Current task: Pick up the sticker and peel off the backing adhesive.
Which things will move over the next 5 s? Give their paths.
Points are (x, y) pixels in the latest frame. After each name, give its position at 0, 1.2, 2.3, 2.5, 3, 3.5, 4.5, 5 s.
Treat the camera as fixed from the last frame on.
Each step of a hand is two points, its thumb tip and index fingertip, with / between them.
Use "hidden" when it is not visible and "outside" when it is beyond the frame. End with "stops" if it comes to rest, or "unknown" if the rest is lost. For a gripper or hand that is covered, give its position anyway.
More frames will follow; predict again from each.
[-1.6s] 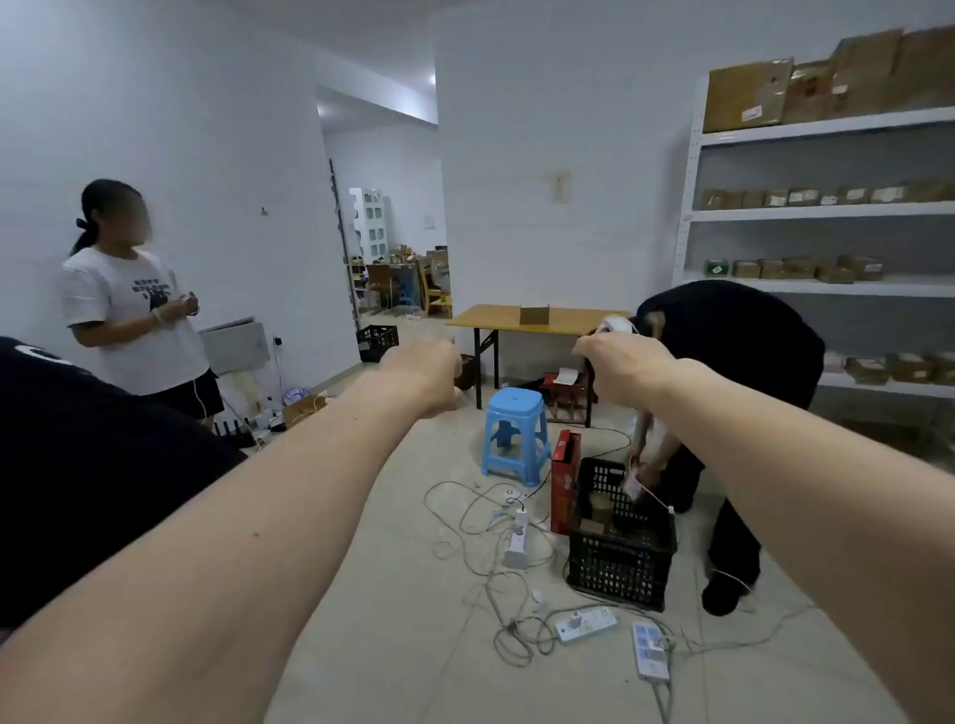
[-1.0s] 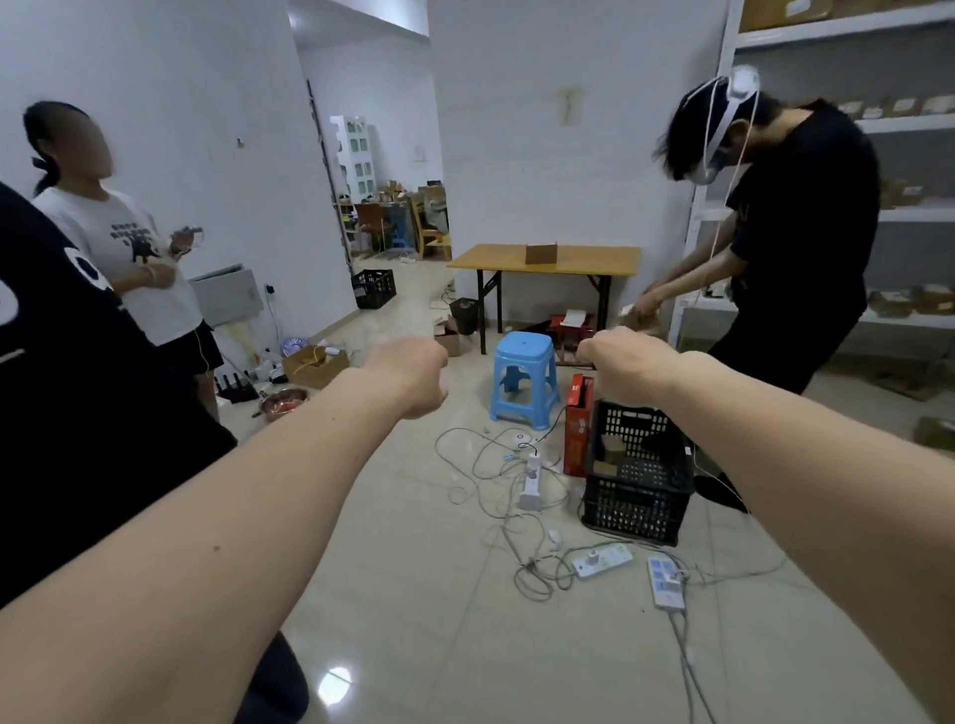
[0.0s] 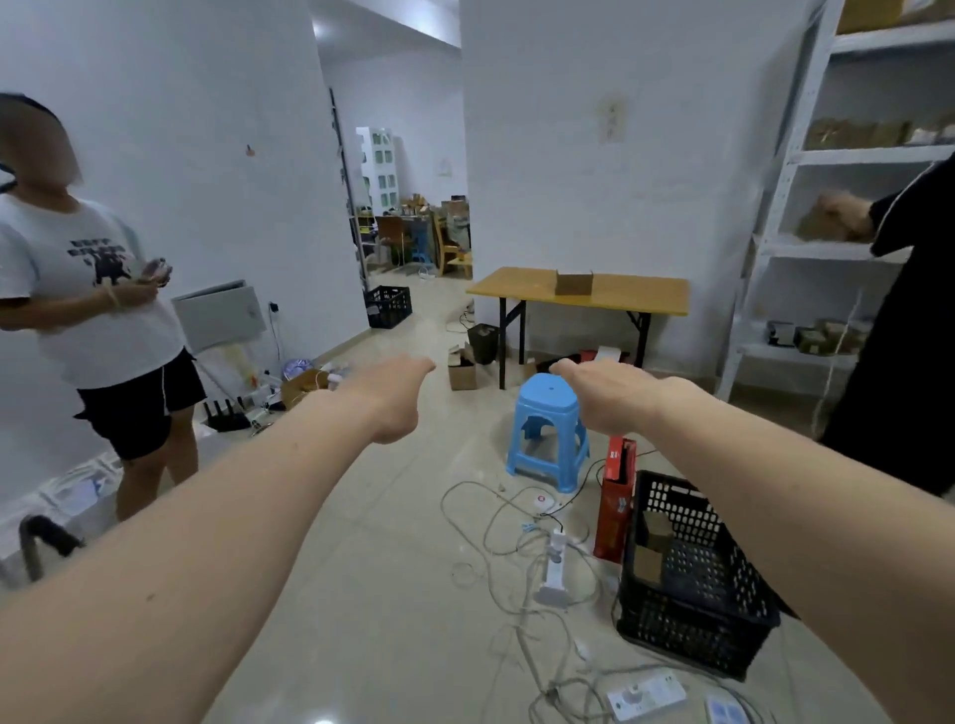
left hand: (392, 394)/(432, 356) (387, 288)/(397, 280) (392, 245)/(399, 237) (398, 246)/(406, 239) (424, 235)/(431, 229) (458, 232)/(466, 228) (522, 236)/(529, 233) (546, 240)/(552, 238)
right hand: (583, 400)/(559, 380) (477, 290)/(471, 291) (437, 246)/(438, 247) (437, 247)/(439, 248) (458, 240)/(459, 238) (482, 235)/(482, 234) (546, 236)/(547, 238) (569, 243)/(568, 244)

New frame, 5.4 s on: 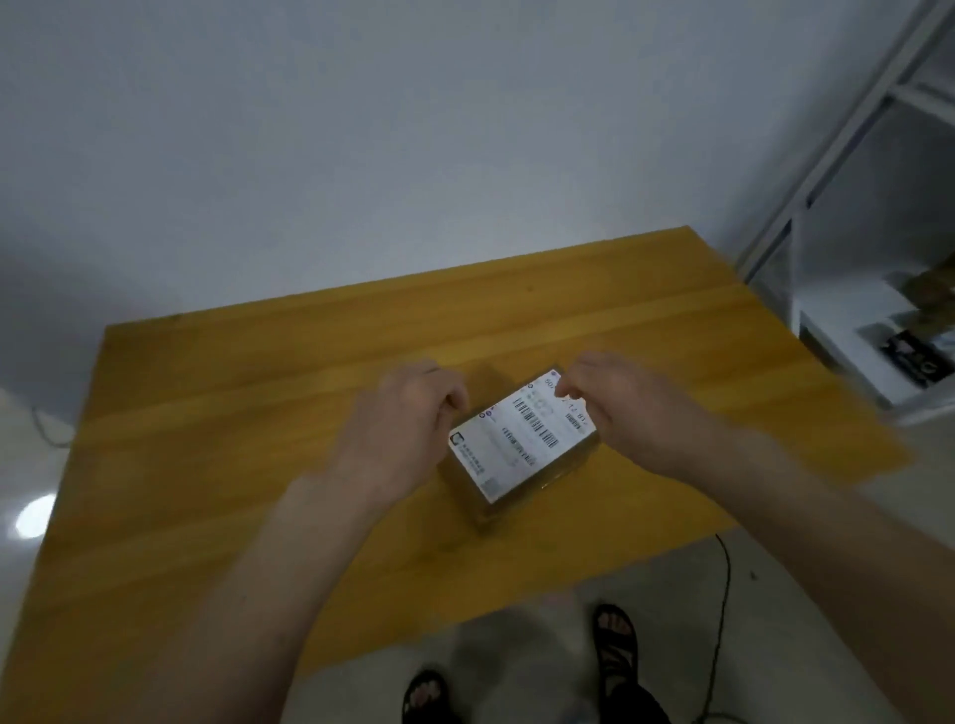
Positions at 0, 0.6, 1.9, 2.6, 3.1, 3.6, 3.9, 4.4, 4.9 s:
yellow and red fragile sticker: hidden hidden (384, 525) (458, 608) (513, 619) (539, 642) (539, 638) (546, 651) (553, 657)
white sticker backing paper: hidden hidden hidden hidden (513, 619) (539, 642) (539, 638) (546, 651) (553, 657)
left hand: (433, 404)/(460, 411) (441, 452)/(459, 443) (365, 599)/(352, 563) (458, 647)/(446, 604) (508, 632)/(498, 627) (543, 638)/(548, 654) (539, 642)/(538, 646) (545, 648)/(546, 646) (552, 655)/(557, 657)
right hand: (599, 394)/(558, 387) (581, 431)/(545, 434) (388, 587)/(385, 514) (484, 642)/(457, 610) (524, 610)/(517, 609) (540, 634)/(536, 633) (552, 605)/(557, 637) (556, 622)/(550, 639) (562, 630)/(558, 643)

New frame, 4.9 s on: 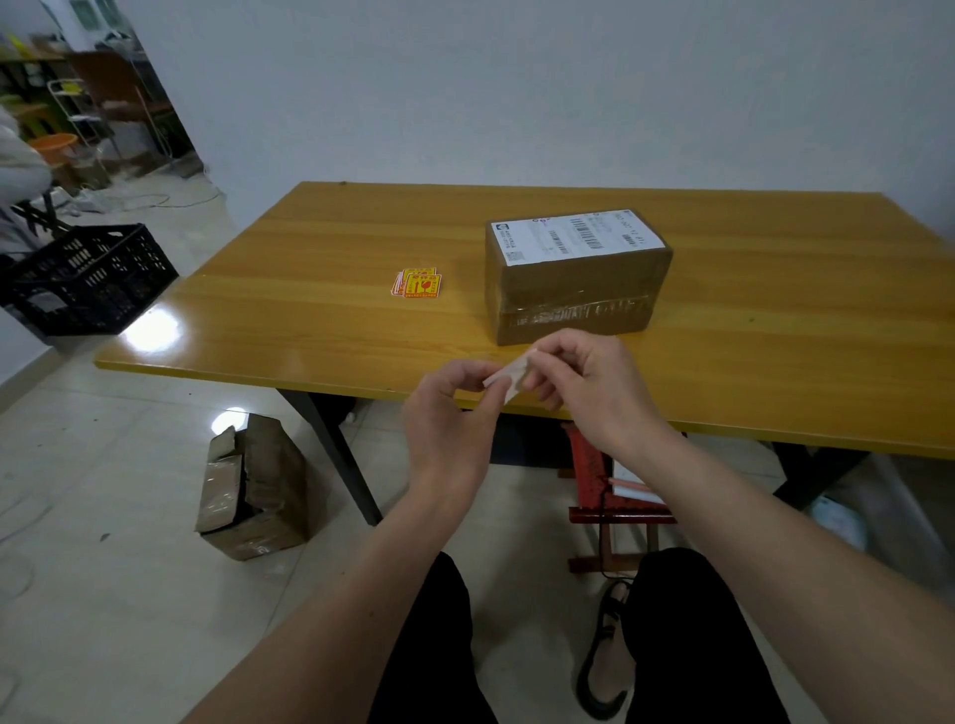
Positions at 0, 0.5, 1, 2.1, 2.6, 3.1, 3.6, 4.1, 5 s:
yellow and red fragile sticker: (510, 375) (501, 377) (504, 370) (495, 373) (493, 380) (492, 379) (492, 393) (498, 394) (500, 394)
left hand: (510, 374)/(513, 368) (500, 385)/(503, 366) (489, 385)/(496, 370) (485, 388)/(487, 372) (484, 385)/(492, 369) (490, 385)/(499, 354) (496, 383)/(504, 362) (502, 385)/(510, 363) (508, 387)/(512, 365)
right hand: (531, 354)/(520, 364) (508, 361)/(507, 382) (501, 368)/(502, 387) (512, 368)/(508, 379) (492, 374)/(493, 389) (501, 380)/(498, 386) (496, 378)/(498, 383) (500, 380)/(498, 381) (505, 371)/(504, 380)

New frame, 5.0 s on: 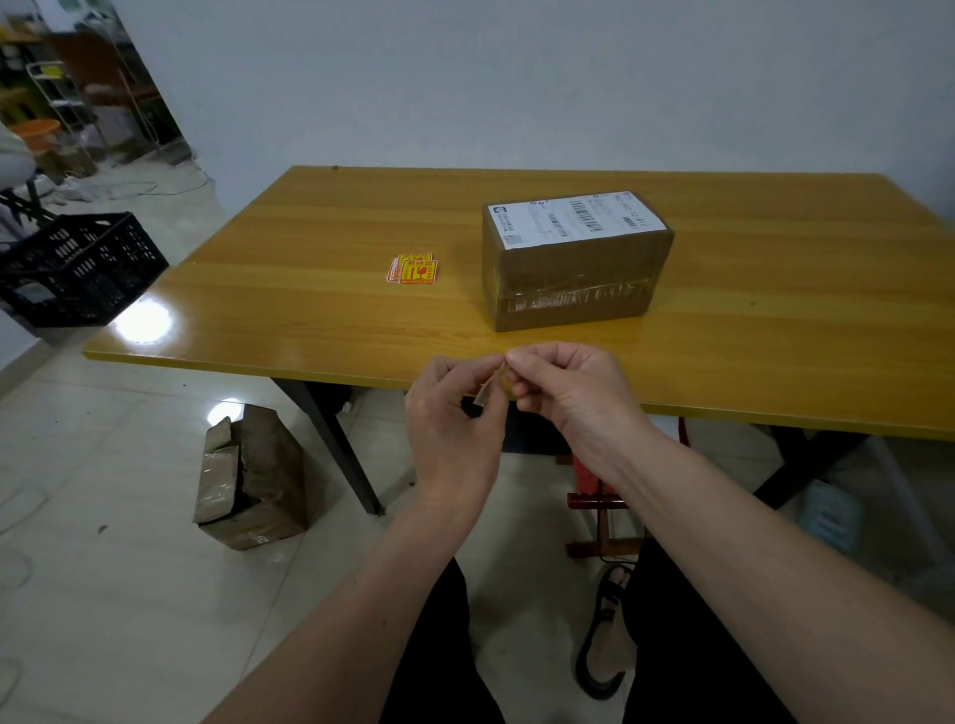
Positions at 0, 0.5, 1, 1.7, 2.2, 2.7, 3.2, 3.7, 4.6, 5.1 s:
yellow and red fragile sticker: (500, 381) (497, 379) (499, 384) (502, 377) (501, 383) (498, 385) (499, 386) (518, 389) (503, 390) (523, 397)
white sticker backing paper: hidden hidden hidden hidden hidden hidden hidden (516, 394) (492, 394) (524, 406)
left hand: (508, 373)/(511, 351) (502, 375)/(508, 348) (501, 379)/(507, 349) (500, 374)/(506, 354) (499, 377)/(507, 359) (496, 383)/(503, 350) (491, 382)/(506, 357) (516, 379)/(523, 358) (514, 373)/(514, 372) (517, 377)/(525, 369)
right hand: (505, 357)/(504, 366) (503, 354)/(503, 363) (504, 365)/(504, 369) (500, 371)/(498, 371) (504, 365)/(504, 370) (504, 367)/(504, 372) (503, 366)/(505, 370) (517, 363)/(514, 375) (509, 367)/(511, 380) (518, 374)/(517, 385)

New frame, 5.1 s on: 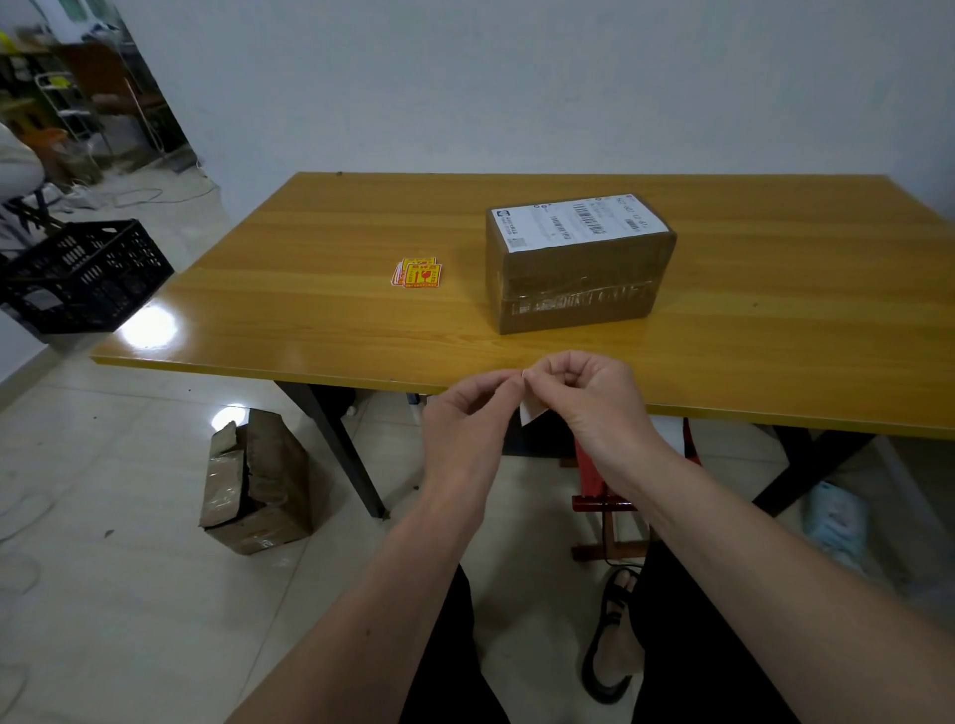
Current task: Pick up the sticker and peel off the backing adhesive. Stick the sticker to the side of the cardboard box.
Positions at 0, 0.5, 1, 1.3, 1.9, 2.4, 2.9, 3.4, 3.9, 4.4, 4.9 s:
yellow and red fragile sticker: (528, 397) (523, 402) (511, 382) (509, 377) (516, 367) (582, 350) (622, 331) (604, 332) (612, 321) (601, 318) (578, 314)
white sticker backing paper: (530, 406) (526, 408) (526, 383) (533, 377) (572, 368) (685, 365) hidden hidden hidden hidden (694, 359)
left hand: (522, 378)/(530, 369) (508, 379)/(518, 382) (489, 373)/(498, 374) (485, 373)/(494, 373) (483, 366)/(487, 366) (547, 343)/(553, 344) (583, 317)/(594, 313) (567, 317)/(572, 318) (564, 314)/(584, 341) (588, 325)/(590, 321) (558, 320)/(573, 313)
right hand: (523, 375)/(523, 386) (519, 386)/(523, 398) (534, 383)/(534, 394) (548, 380)/(549, 389) (604, 372)/(606, 378) (697, 347)/(700, 360) (656, 338)/(661, 338) (629, 336)/(634, 340) (640, 327)/(639, 335) (593, 342)/(610, 359) (600, 335)/(598, 343)

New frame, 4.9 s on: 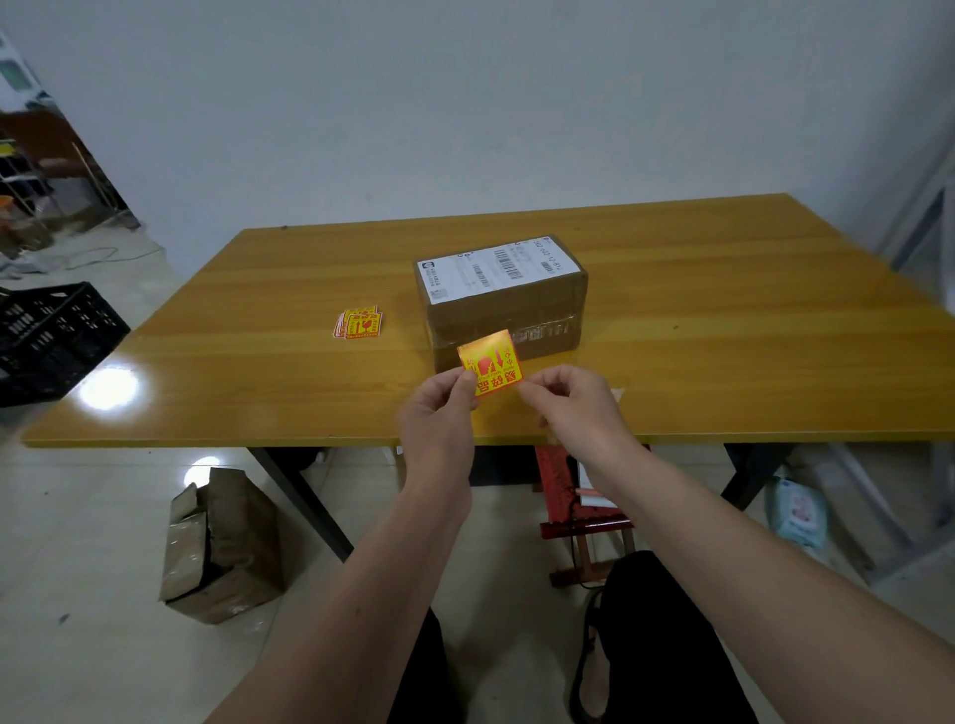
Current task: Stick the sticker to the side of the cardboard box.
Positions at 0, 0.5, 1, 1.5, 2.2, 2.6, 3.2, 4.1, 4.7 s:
yellow and red fragile sticker: (489, 363) (492, 360) (512, 392) (504, 382) (516, 346) (544, 313) (543, 305) stops
left hand: (470, 371)/(481, 365) (461, 386)/(462, 386) (506, 392)/(503, 373) (494, 376)/(494, 375) (490, 340)/(490, 332) (510, 328)/(496, 275) (522, 322)/(495, 278) (529, 326)/(500, 289) (530, 333)/(499, 288)
right hand: (514, 380)/(515, 387) (512, 371)/(513, 379) (566, 412)/(542, 397) (538, 366)/(533, 340) (533, 341)/(535, 340) (562, 312)/(561, 309) (559, 301)/(559, 300) (553, 303)/(557, 301) (549, 312)/(573, 264)

